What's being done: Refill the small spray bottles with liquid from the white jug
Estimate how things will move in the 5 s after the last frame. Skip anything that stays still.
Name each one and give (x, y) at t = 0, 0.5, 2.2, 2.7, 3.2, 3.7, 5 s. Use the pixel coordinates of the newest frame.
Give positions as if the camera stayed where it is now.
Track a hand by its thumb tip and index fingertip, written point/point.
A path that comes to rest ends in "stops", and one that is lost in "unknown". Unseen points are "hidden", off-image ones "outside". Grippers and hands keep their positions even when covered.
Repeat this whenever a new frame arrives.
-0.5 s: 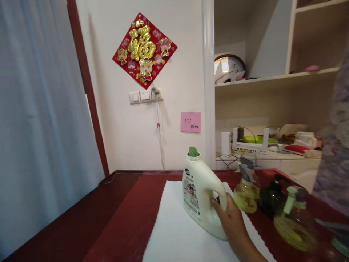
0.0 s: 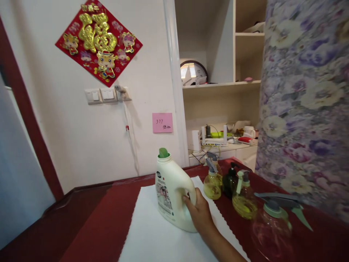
white detergent jug with green spout: (174, 194) (175, 193) (172, 186) (175, 185) (174, 190) (173, 188) (166, 199)
right hand: (185, 195)/(188, 197) (203, 190)/(195, 189) (198, 193)/(192, 191) (192, 194)/(192, 188) (187, 196)/(188, 190) (190, 190)/(188, 185) (189, 196)/(188, 188)

